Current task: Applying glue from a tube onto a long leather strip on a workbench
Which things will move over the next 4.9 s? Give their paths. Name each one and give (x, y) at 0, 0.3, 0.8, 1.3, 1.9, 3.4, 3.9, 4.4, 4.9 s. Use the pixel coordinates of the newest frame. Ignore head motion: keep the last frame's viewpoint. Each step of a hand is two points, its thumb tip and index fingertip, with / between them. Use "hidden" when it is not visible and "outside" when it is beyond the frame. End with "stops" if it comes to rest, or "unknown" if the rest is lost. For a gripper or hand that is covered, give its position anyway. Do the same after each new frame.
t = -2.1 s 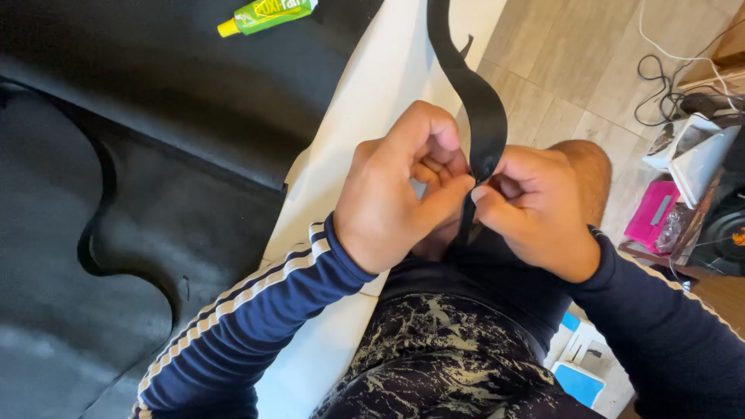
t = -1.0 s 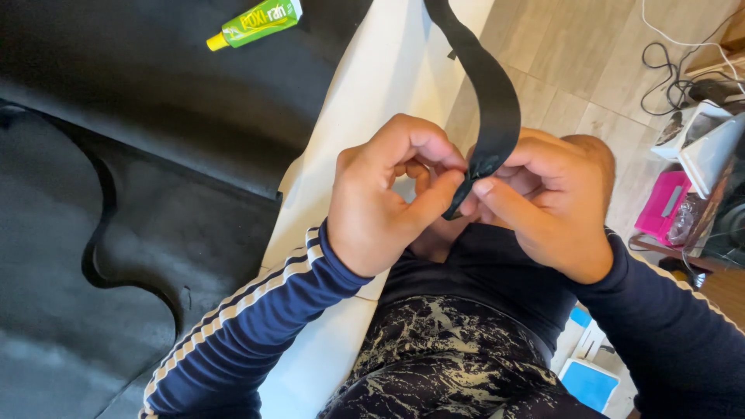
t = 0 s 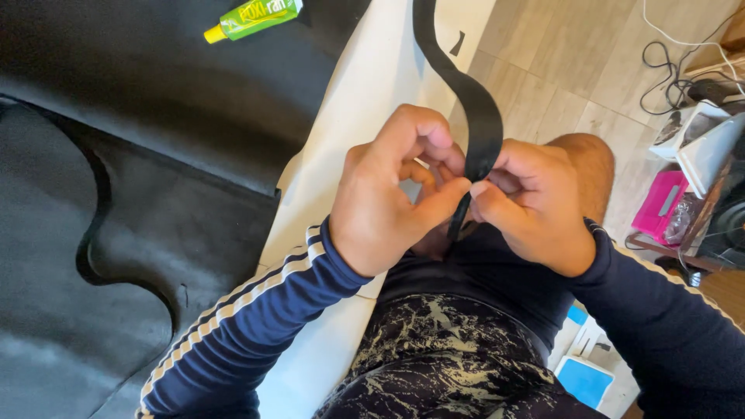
long black leather strip: (482, 154) (481, 154) (475, 154) (479, 154) (487, 139) (385, 184) (548, 175) (534, 175) (645, 118)
left hand: (468, 183)/(444, 151) (457, 179)/(439, 147) (449, 178)/(441, 165) (457, 181)/(437, 163) (461, 176)/(447, 145) (336, 193)/(340, 184) unknown
right hand: (472, 180)/(472, 183) (476, 181)/(470, 172) (458, 191)/(457, 178) (469, 179)/(473, 186) (480, 162)/(489, 165) (463, 227)/(450, 210) (563, 223)/(545, 209) (538, 226)/(537, 228) (691, 199)/(650, 215)

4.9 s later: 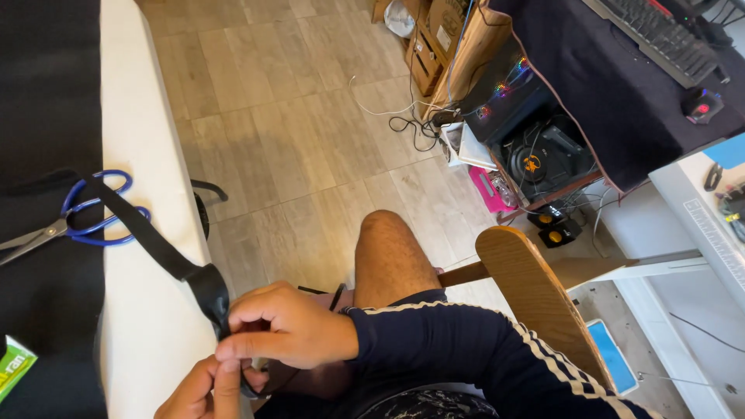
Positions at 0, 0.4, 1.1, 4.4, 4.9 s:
long black leather strip: (214, 305) (204, 323) (183, 235) hidden outside
left hand: (228, 352)/(258, 367) (230, 371)/(258, 398) outside unknown
right hand: (219, 350)/(246, 350) (212, 363)/(252, 359) (156, 193)/(181, 230) unknown

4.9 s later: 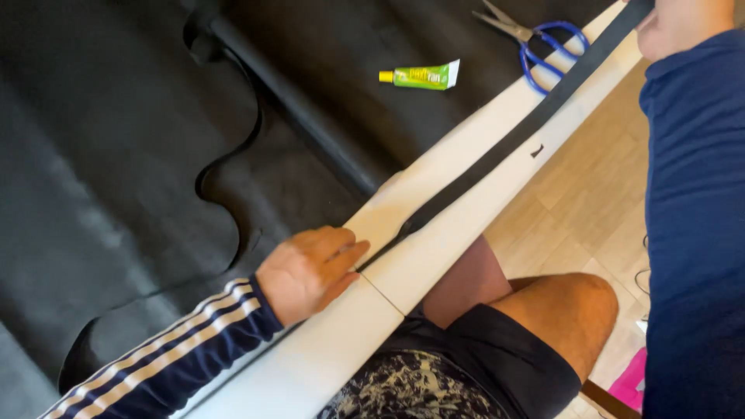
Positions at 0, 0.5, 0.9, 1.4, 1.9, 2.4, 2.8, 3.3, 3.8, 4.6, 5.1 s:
long black leather strip: (417, 221) (426, 205) (407, 213) (442, 175) (442, 175) (442, 175) (442, 175) (416, 200) stops
green glue tube: (425, 77) (425, 77) (447, 64) (488, 201) (482, 216) (479, 224) (491, 221) (462, 233) (462, 229) (476, 222) (473, 222)
yellow tube cap: (385, 77) (385, 77) (411, 50) (435, 207) (430, 206) (424, 215) (383, 208) hidden hidden hidden hidden
left hand: (354, 267)/(361, 245) (387, 239)/(398, 219) (392, 253)/(385, 234) (446, 185)/(446, 160) (450, 187)/(438, 182) (433, 199)/(429, 192) (384, 168)/(391, 195) (401, 220)/(380, 233) (393, 220)/(384, 235) stops

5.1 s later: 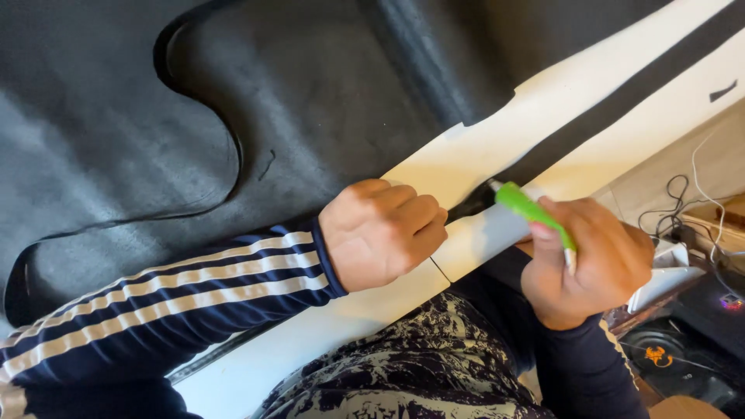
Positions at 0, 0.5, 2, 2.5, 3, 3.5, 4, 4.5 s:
green glue tube: (533, 212) (522, 221) (506, 222) (562, 210) (543, 219) (530, 231) (551, 220) (561, 212)
left hand: (432, 218)/(416, 237) (432, 217)/(415, 237) (445, 219)/(418, 234) (434, 213)/(416, 233) (437, 211)/(417, 234) (454, 218)/(414, 231) stops
right hand: (532, 220)/(534, 206) (530, 228)/(523, 213) (512, 220)/(505, 214) (570, 201)/(560, 215) (561, 214)/(544, 210) (545, 230)/(538, 216) (563, 219)/(557, 210) (581, 208)/(561, 205)

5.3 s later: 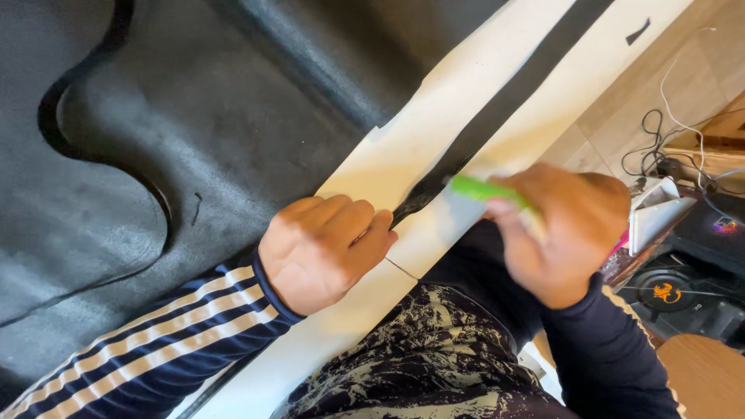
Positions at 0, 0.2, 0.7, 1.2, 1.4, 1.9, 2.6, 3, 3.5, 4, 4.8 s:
green glue tube: (494, 194) (475, 204) (481, 185) (488, 173) (501, 159) (493, 165) (504, 156) (526, 128) (518, 138) (500, 161) (527, 140)
left hand: (398, 224)/(366, 235) (399, 224)/(370, 230) (391, 217)/(362, 237) (381, 216)/(366, 239) (386, 218)/(367, 238) (377, 215)/(364, 241) (377, 212)/(363, 240) (389, 212)/(358, 244) (388, 211)/(359, 243) (398, 216)/(364, 238) (395, 215)/(357, 242)
right hand: (505, 193)/(496, 176) (493, 207)/(492, 190) (490, 184)/(484, 168) (487, 179)/(483, 167) (504, 165)/(503, 151) (502, 158)/(499, 149) (515, 148)/(516, 136) (531, 133)/(521, 127) (523, 138)/(515, 139) (505, 174)/(500, 163) (531, 132)/(524, 121)

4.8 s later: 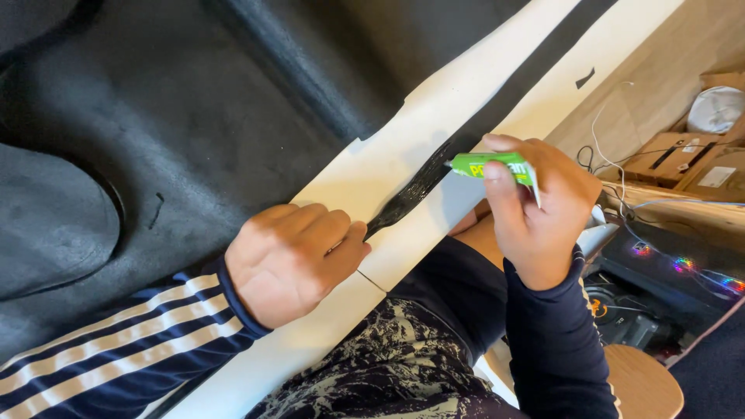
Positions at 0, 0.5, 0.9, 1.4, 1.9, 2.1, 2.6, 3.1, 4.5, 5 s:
green glue tube: (494, 165) (498, 161) (523, 139) (528, 143) (522, 155) (499, 175) (488, 186) (472, 185) (510, 137) (512, 133)
left hand: (371, 230)/(332, 255) (363, 226)/(334, 257) (375, 236)/(337, 251) (377, 237)/(343, 248) (380, 240)/(347, 245) (379, 235)/(340, 252) (381, 237)/(350, 240) (380, 229)/(343, 252) (383, 233)/(352, 243) (386, 236)/(363, 237)
right hand: (498, 159)/(490, 148) (484, 159)/(482, 157) (525, 140)/(500, 155) (521, 147)/(499, 156) (519, 154)/(499, 169) (504, 165)/(487, 164) (495, 177)/(477, 175) (486, 171)/(472, 163) (517, 130)/(495, 140) (523, 128)/(499, 132)

